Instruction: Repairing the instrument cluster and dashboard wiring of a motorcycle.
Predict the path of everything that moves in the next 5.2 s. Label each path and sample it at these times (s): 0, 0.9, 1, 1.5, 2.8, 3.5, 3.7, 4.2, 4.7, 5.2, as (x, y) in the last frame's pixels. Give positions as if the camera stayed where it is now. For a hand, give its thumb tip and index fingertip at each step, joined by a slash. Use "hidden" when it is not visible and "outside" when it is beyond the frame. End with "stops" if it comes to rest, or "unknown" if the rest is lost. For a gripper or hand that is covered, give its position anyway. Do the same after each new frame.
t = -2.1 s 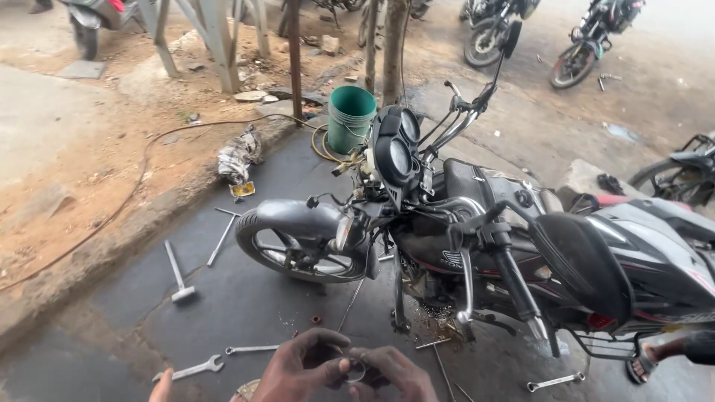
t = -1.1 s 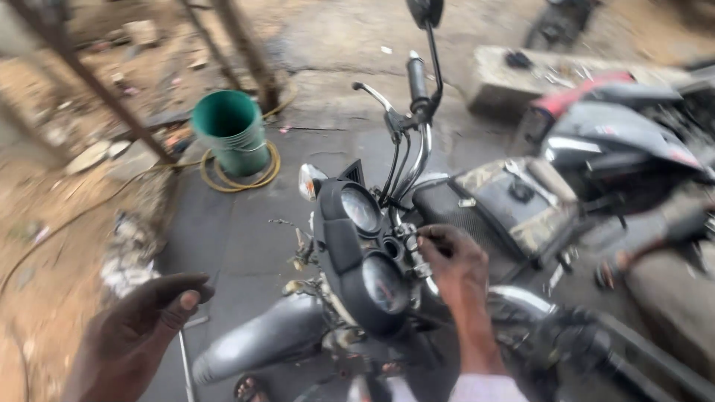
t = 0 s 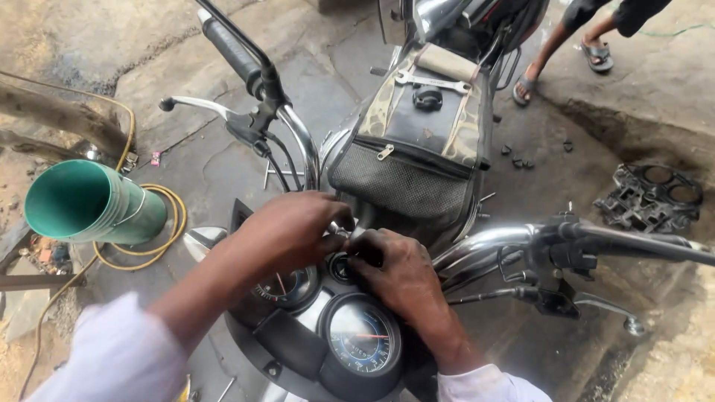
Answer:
small black ignition ring: (349, 243) (312, 295) (304, 301) (299, 305) (296, 306) (301, 304) (301, 302) (305, 300) stops
black twin-dial instrument cluster: (318, 318) (276, 337) (268, 343) (265, 353) (265, 351) (274, 350) (276, 350) (275, 351) (275, 353) (280, 348)
left hand: (343, 244)/(342, 226) (291, 286)/(302, 276) (294, 292)/(307, 289) (298, 290)/(308, 296) (285, 303)/(299, 300) (295, 295)/(309, 294) (297, 297)/(305, 296) (288, 297)/(302, 299) (305, 286)/(311, 287) (310, 297)/(312, 288)
right hand: (352, 263)/(354, 245) (324, 300)/(335, 294) (316, 297)/(328, 291) (299, 301)/(308, 291) (303, 303)/(313, 285) (305, 302)/(313, 289) (305, 303)/(314, 291) (314, 304)/(324, 296) (312, 301)/(326, 294) (349, 354)/(366, 344)

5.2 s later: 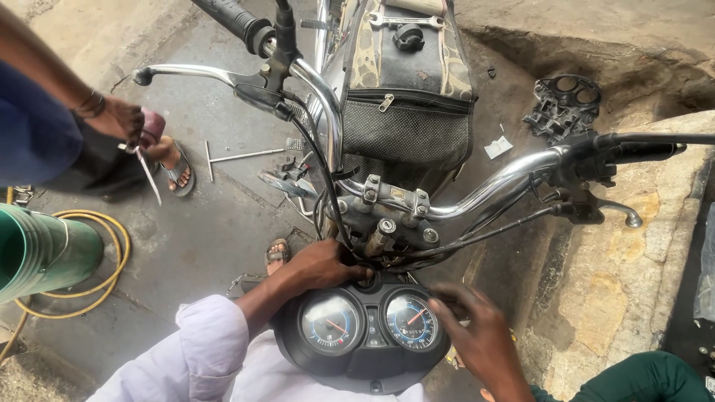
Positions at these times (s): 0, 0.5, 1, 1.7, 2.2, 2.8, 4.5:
left hand: (370, 273)/(359, 266) (371, 274)/(354, 266) (378, 281)/(367, 267) (379, 273)/(368, 269) (365, 259)/(368, 274) (364, 259)/(364, 274) (289, 256)/(278, 230)
right hand: (430, 307)/(434, 294) (455, 333)/(427, 334) (445, 345)/(428, 329) (437, 362)/(431, 334) (444, 345)/(424, 327) (444, 348)/(426, 330) unknown

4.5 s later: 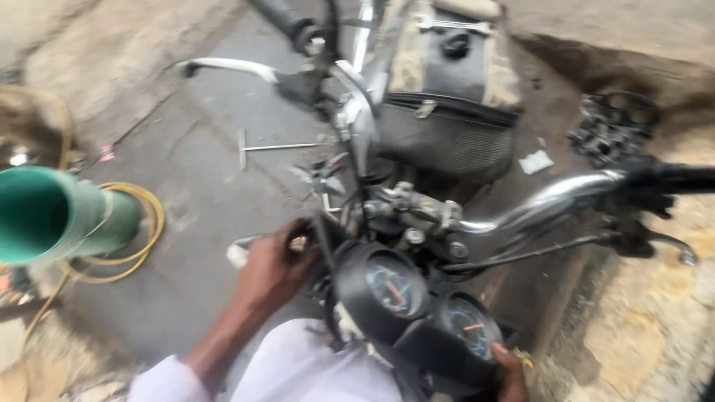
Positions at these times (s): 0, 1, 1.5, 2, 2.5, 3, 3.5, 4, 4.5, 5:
black twin-dial instrument cluster: hidden (402, 311) (413, 332) (400, 336) (409, 339) (417, 328) (410, 334) (412, 324) (413, 316) (414, 309)
black headlight bracket with turn signal: (307, 255) (318, 242) (294, 280) (301, 282) (307, 282) (308, 280) (302, 293) (307, 294) (311, 295) (315, 295)
left hand: (316, 247)/(310, 219) (336, 282)/(330, 274) (317, 326)/(318, 326) (327, 324)/(322, 323) (309, 323)/(314, 320) (317, 337)/(322, 331) (314, 336)/(307, 334) (327, 321)/(328, 289) (323, 213)/(329, 197) (330, 299)/(332, 285)

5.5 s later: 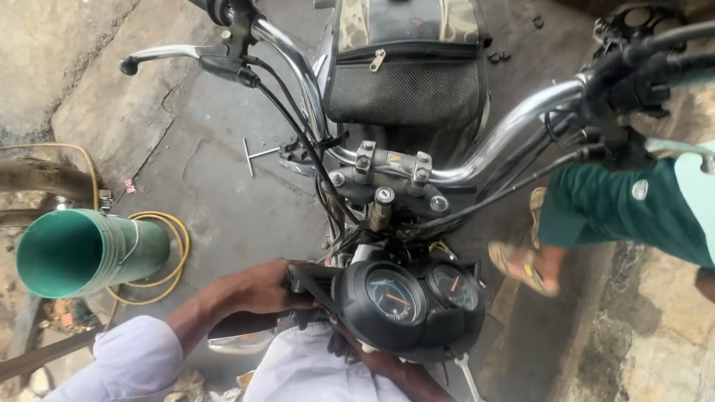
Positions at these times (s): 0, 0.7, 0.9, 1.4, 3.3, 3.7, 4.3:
black twin-dial instrument cluster: (409, 304) (396, 277) (392, 271) (398, 277) hidden hidden (410, 275)
black headlight bracket with turn signal: (285, 313) (291, 292) (289, 281) (282, 275) (301, 281) (293, 272) (295, 268)
chrome motorcycle handlebar: (393, 164) (382, 159) (382, 152) (383, 162) (384, 153) (388, 160) (382, 161)
left hand: (317, 302)/(332, 271) (296, 277)/(318, 260) (295, 267)/(315, 250) (292, 260)/(311, 249) (306, 317)/(313, 272) (302, 294)/(313, 258) (315, 252)/(309, 243)
right hand: (341, 317)/(341, 332) (320, 310)/(337, 324) (316, 309)/(341, 322) (329, 299)/(335, 294) unknown

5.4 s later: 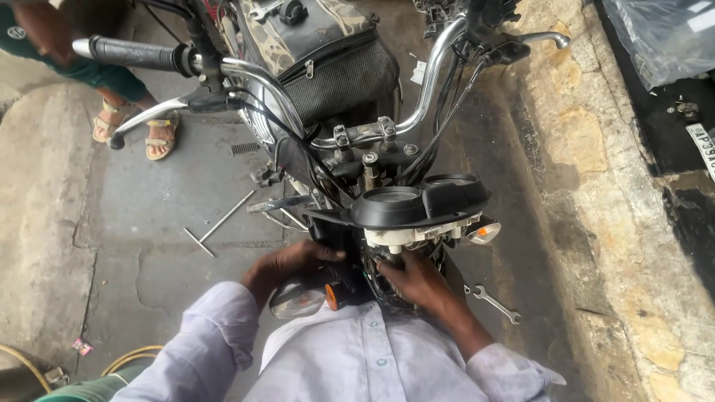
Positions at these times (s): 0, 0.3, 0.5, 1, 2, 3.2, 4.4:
black twin-dial instrument cluster: (420, 210) (418, 207) (421, 207) (428, 212) (426, 209) (415, 199) (405, 188)
black headlight bracket with turn signal: (337, 266) (338, 260) (339, 261) (338, 256) (320, 230) (322, 240) (319, 245)
chrome motorcycle handlebar: (364, 134) (365, 130) (365, 131) (362, 134) (359, 131) (359, 121) (349, 113)
left hand: (339, 252)/(342, 262) (342, 259)/(347, 260) (339, 262)/(349, 259) (353, 236)/(352, 226) (337, 208)/(331, 195) (330, 214)/(324, 204) (323, 217)/(314, 210)
right hand: (377, 265)/(384, 257) (381, 271)/(386, 260) (374, 264)/(389, 243) (387, 261)/(396, 273) (370, 258)/(382, 254) (372, 252)/(386, 249) (372, 239)/(368, 234)

